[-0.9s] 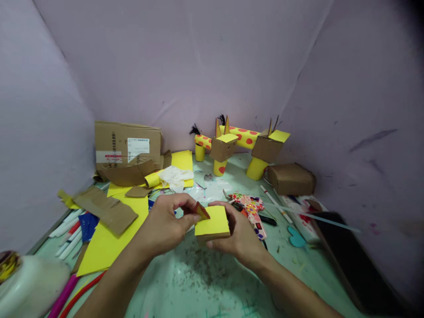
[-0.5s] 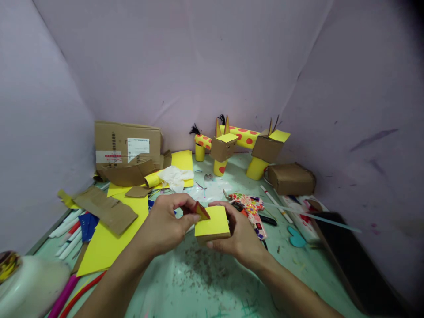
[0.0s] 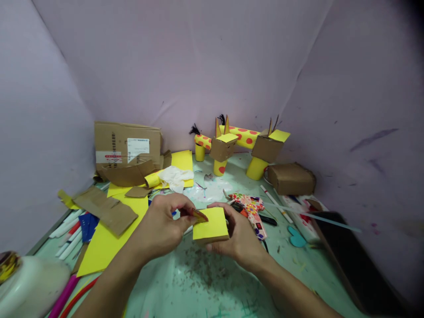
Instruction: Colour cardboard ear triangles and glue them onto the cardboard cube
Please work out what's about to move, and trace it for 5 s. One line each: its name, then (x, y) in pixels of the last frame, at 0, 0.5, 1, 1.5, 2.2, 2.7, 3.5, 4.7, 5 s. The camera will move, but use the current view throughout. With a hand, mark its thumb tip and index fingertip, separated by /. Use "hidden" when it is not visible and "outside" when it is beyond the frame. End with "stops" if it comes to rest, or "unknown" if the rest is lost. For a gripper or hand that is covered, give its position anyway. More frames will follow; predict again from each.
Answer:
yellow-topped cardboard cube: (211, 226) (211, 225) (214, 213) (210, 240) (208, 242) (210, 244) stops
coloured cardboard ear triangle: (200, 216) (200, 213) (204, 195) (196, 221) (197, 228) (201, 232) (201, 233) stops
floral-patterned hot glue gun: (250, 208) (250, 208) (250, 208) (249, 208) (253, 204) (257, 217) (266, 246) (262, 252) (262, 253)
left hand: (195, 216)/(198, 219) (195, 217)/(198, 218) (215, 233)/(210, 197) (211, 252)/(203, 224) (205, 258)/(199, 226) (206, 261)/(199, 224) (204, 261)/(199, 225) stops
right hand: (204, 252)/(208, 210) (204, 251)/(208, 210) (212, 237)/(213, 195) (257, 217)/(254, 206) (252, 214)/(256, 219) unknown

